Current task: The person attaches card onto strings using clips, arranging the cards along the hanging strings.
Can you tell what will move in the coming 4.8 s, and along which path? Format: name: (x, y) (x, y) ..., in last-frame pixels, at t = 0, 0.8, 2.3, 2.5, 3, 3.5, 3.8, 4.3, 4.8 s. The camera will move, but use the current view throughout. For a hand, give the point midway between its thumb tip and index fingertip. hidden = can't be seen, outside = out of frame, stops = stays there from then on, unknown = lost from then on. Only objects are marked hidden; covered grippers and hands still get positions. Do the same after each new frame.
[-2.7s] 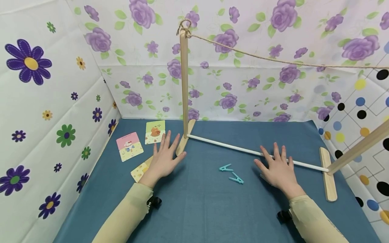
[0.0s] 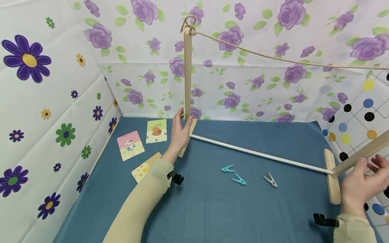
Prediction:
wooden rack with string and white crossbar: (259, 154) (259, 154) (250, 148) (249, 148) stops
left hand: (185, 113) (187, 114) (178, 120) (177, 121) (174, 123) stops
right hand: (365, 156) (345, 152) (329, 133) (326, 131) (322, 129) (321, 128) (321, 128) (322, 129) (316, 133)

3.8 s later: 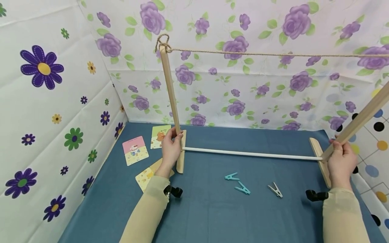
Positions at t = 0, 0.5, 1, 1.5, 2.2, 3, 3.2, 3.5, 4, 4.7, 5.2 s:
left hand: (180, 129) (180, 130) (179, 131) (171, 138) (161, 146) (159, 154) (158, 154) (156, 156) (156, 162) (157, 170) (156, 172)
right hand: (328, 137) (329, 137) (323, 141) (322, 146) (312, 153) (292, 159) (287, 161) (280, 165) (274, 174) (268, 184) (268, 187)

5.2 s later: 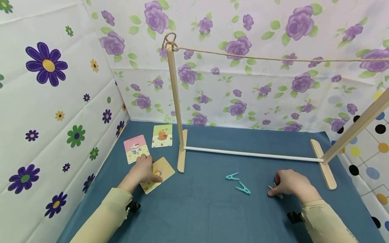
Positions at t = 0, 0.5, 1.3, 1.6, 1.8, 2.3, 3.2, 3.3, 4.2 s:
left hand: (157, 171) (156, 170) (155, 169) (155, 168) (156, 168) (156, 169) (157, 169) (156, 169) (149, 166)

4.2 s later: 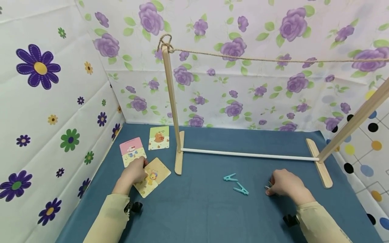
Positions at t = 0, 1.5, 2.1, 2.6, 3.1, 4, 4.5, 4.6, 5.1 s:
yellow lion card: (151, 177) (152, 175) (155, 173) (158, 171) (160, 169) (164, 166) (169, 165) (170, 164) (177, 160)
grey clothespin: (269, 186) (269, 174) (268, 172) (267, 171) (266, 169) (264, 160) (270, 154) (269, 153) (261, 144)
left hand: (146, 169) (144, 167) (146, 166) (148, 165) (149, 165) (153, 162) (158, 161) (159, 160) (164, 157)
right hand: (266, 189) (262, 175) (260, 173) (260, 170) (260, 168) (260, 161) (265, 151) (265, 150) (259, 145)

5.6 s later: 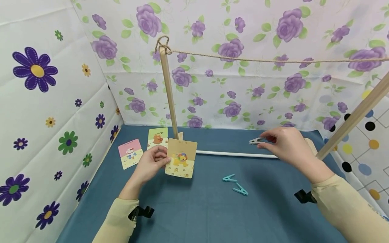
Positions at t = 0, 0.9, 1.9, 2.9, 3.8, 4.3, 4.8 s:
yellow lion card: (181, 159) (189, 150) (192, 139) (199, 125) (202, 117) (204, 110) (207, 102)
grey clothespin: (257, 141) (259, 126) (259, 108) (257, 93) (254, 87) (250, 74) (242, 57)
left hand: (168, 155) (175, 148) (180, 139) (185, 124) (188, 116) (190, 110) (192, 101)
right hand: (255, 142) (256, 128) (258, 109) (258, 93) (255, 84) (252, 73) (247, 56)

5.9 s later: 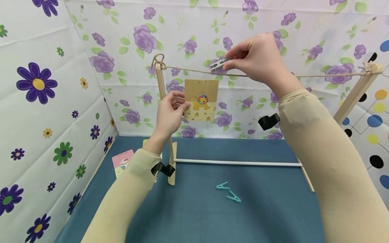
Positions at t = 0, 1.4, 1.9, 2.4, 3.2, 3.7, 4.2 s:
grey clothespin: (219, 65) (215, 81) (217, 81) (216, 83) stops
right hand: (222, 65) (218, 78) (219, 79) (217, 81) (216, 84) stops

